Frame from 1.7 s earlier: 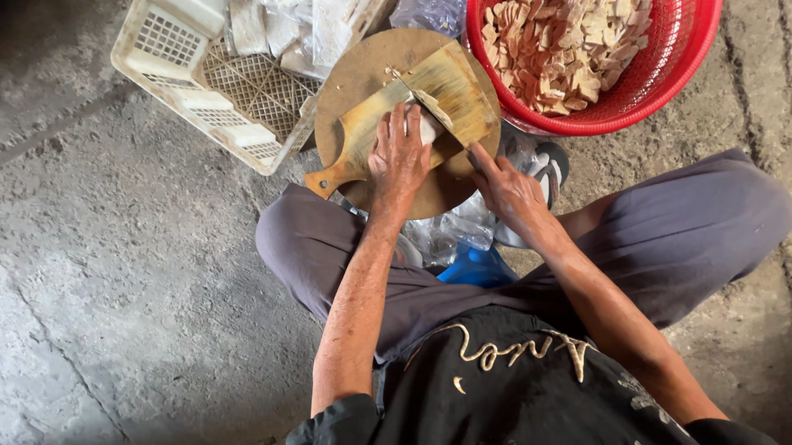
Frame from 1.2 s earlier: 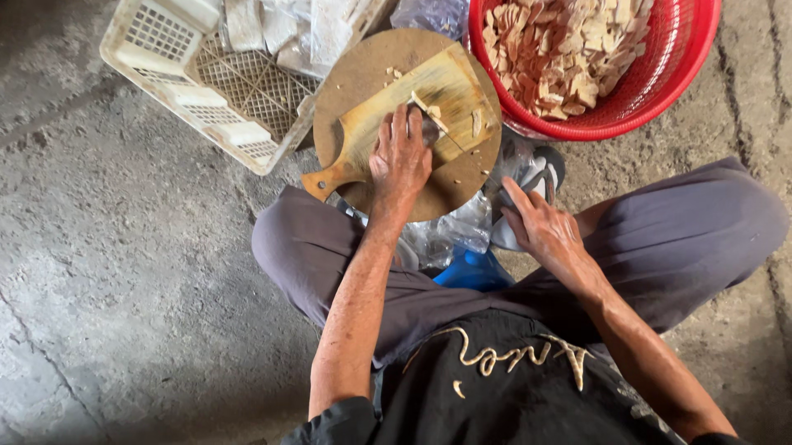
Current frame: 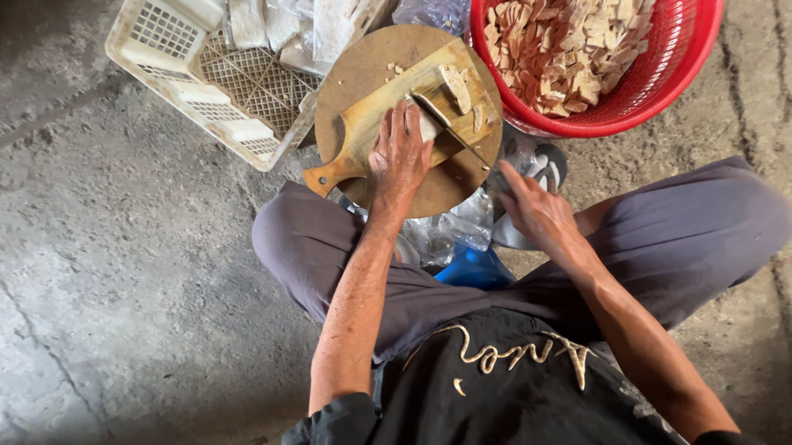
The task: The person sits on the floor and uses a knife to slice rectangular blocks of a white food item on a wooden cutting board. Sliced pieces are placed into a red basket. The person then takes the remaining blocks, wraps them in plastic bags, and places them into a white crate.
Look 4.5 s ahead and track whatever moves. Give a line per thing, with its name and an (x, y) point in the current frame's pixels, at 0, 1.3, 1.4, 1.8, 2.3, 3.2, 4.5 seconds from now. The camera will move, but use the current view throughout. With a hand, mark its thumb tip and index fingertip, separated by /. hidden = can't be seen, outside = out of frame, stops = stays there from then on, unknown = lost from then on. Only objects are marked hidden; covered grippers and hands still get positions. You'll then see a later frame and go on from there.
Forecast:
kitchen knife with dark handle: (463, 145) (444, 135) (447, 138) (493, 146) (464, 138) (448, 117) (481, 149)
right hand: (501, 194)/(502, 157) (470, 176)/(470, 139) (480, 179)/(476, 143) (515, 178)/(518, 150) (498, 195)/(500, 157) (487, 176)/(486, 141) (512, 201)/(516, 163)

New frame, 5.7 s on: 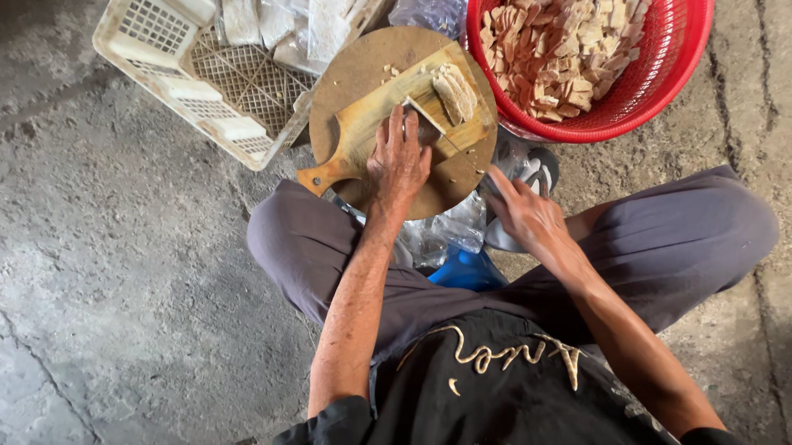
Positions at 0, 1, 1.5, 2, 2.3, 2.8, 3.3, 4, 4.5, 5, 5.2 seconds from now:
kitchen knife with dark handle: (465, 153) (450, 142) (461, 158) (537, 91) (464, 147) (465, 154) (477, 143) (435, 138) (471, 169) (449, 151) (475, 149)
left hand: (427, 154)/(410, 114) (429, 147)/(410, 113) (428, 155)/(409, 116) (429, 149)/(407, 115) (417, 141)/(407, 114) stops
right hand: (492, 202)/(492, 166) (483, 189)/(483, 153) (496, 207)/(494, 171) (542, 164)/(554, 133) (499, 207)/(504, 172) (492, 205)/(488, 172) (507, 200)/(511, 164) (475, 190)/(476, 155) (504, 215)/(505, 180) (486, 202)/(486, 166) (511, 212)/(514, 177)

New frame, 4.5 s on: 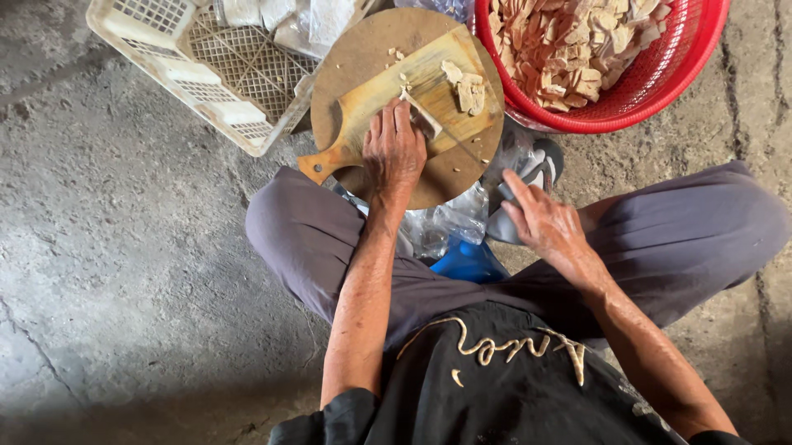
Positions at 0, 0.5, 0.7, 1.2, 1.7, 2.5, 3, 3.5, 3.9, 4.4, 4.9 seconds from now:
kitchen knife with dark handle: (474, 158) (452, 139) (479, 137) (440, 131) (457, 141) (461, 151) (450, 151) (437, 137) (435, 121) (449, 134) (464, 158)
unwrapped white tempeh block: (420, 117) (414, 116) (416, 117) (417, 114) (417, 119) (411, 120) (412, 122) (416, 119) (420, 126) (436, 135) (433, 135)
left hand: (411, 124)/(405, 102) (418, 125)/(407, 103) (417, 123)/(407, 103) (415, 123)/(405, 103) (408, 122)/(402, 101) (410, 116)/(401, 104) (405, 126)/(398, 107) (404, 120)/(400, 107) (401, 119)/(397, 108) (431, 141)/(430, 124) (430, 142)/(429, 127)
right hand: (506, 207)/(508, 170) (488, 192)/(490, 155) (513, 203)/(519, 167) (472, 180)/(471, 145) (502, 205)/(507, 168) (510, 215)/(512, 177) (490, 209)/(494, 172) (465, 184)/(468, 147) (481, 188)/(486, 149) (494, 197)/(497, 161) (508, 221)/(511, 184)

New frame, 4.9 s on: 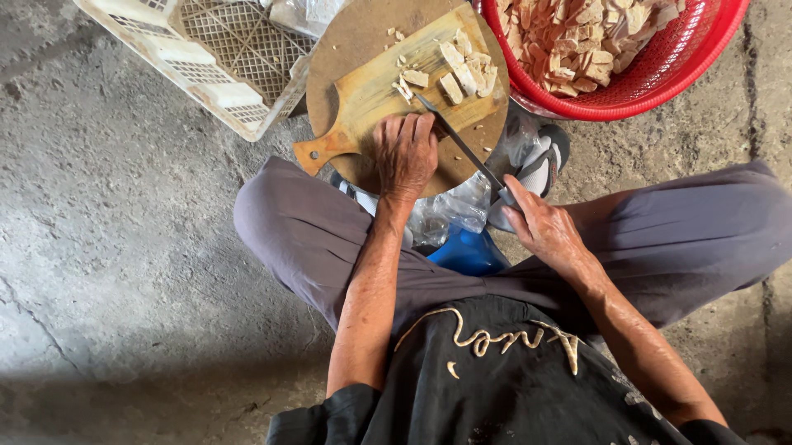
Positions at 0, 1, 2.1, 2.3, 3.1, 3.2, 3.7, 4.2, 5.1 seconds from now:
kitchen knife with dark handle: (464, 148) (407, 124) (631, 50) (631, 43) (454, 108) (450, 106) (451, 99) stops
left hand: (430, 131)/(429, 115) (362, 112)/(360, 113) (371, 119)/(368, 119) (371, 117)/(369, 115) (381, 118)/(378, 117) (384, 119)/(380, 117) (384, 107)/(382, 107) outside outside
right hand: (507, 213)/(511, 176) (455, 183)/(454, 148) (618, 90)/(639, 63) (617, 104)/(635, 78) (490, 178)/(500, 142) (487, 175)/(496, 138) (483, 171)/(494, 135) stops

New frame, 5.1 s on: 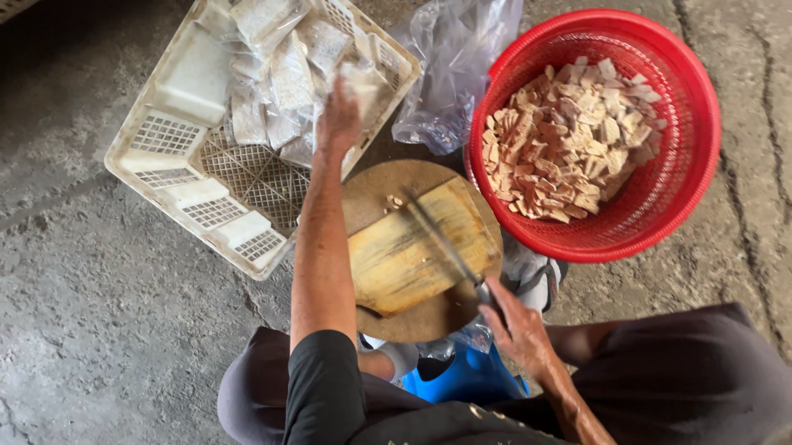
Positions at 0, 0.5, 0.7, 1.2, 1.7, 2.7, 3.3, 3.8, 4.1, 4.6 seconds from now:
kitchen knife with dark handle: (450, 251) (583, 244) (582, 249) stops
white rectangular tempeh block: (360, 87) (370, 181) (425, 243) (445, 239) (489, 305) (485, 262) (462, 292) (478, 333) (464, 299) (478, 295)
plastic-wrapped white tempeh block: (351, 89) (337, 170) (393, 222) (389, 237) (369, 279) stops
clear plastic bag: (360, 89) (372, 190) (429, 260) (446, 247) (490, 317) (492, 272) (471, 293) (485, 354) (475, 309) (483, 304)
left hand: (352, 96)/(336, 74) (321, 188)/(313, 170) (378, 239)/(370, 207) (386, 232)/(375, 207) (476, 341)/(483, 298) (507, 320)/(492, 274) (464, 295)/(446, 253) (478, 349)/(474, 287) (458, 333)/(450, 282) (465, 322)/(453, 272)
right hand: (483, 308)/(492, 275) (589, 270)/(605, 242) (573, 260)/(588, 233) (479, 264)/(483, 225) (520, 297)/(507, 250) (525, 267)/(510, 217) (510, 302)/(515, 250) (514, 270)/(497, 269) (551, 264)/(517, 250) (536, 270)/(520, 264)

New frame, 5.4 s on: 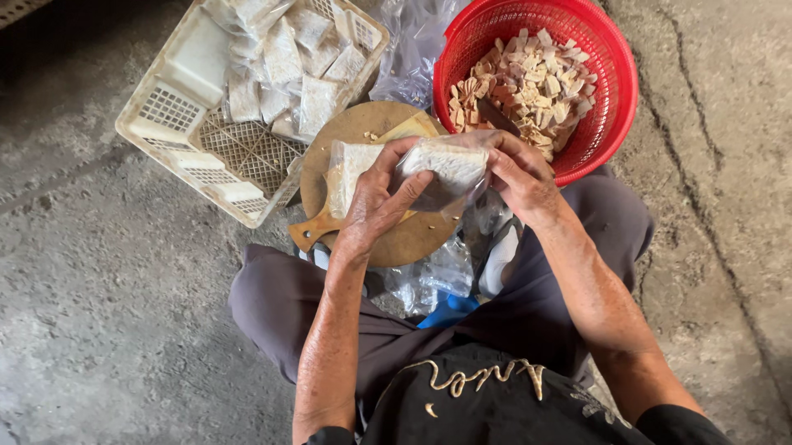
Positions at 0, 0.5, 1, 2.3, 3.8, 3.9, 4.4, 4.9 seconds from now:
white rectangular tempeh block: (444, 166) (435, 179) (403, 163) (405, 132) (418, 151) stops
plastic-wrapped white tempeh block: (353, 174) (353, 174) (353, 174) (353, 174) (367, 165) (372, 158) (393, 152) (415, 172)
clear plastic bag: (450, 179) (444, 191) (423, 173) (461, 274) (443, 265) stops
left hand: (429, 175)/(423, 148) (425, 164)/(420, 134) (407, 154)/(398, 133) (402, 144)/(392, 123) (358, 159)/(337, 159) (358, 163)/(326, 159) (355, 174)/(344, 139) (381, 192)/(374, 157)
right hand: (492, 154)/(482, 158) (483, 128)/(458, 114) (419, 142)/(416, 149) (484, 248)/(466, 228) (424, 212)/(422, 193) (431, 198)/(429, 173) (468, 144)/(455, 116) (461, 131)/(460, 126)

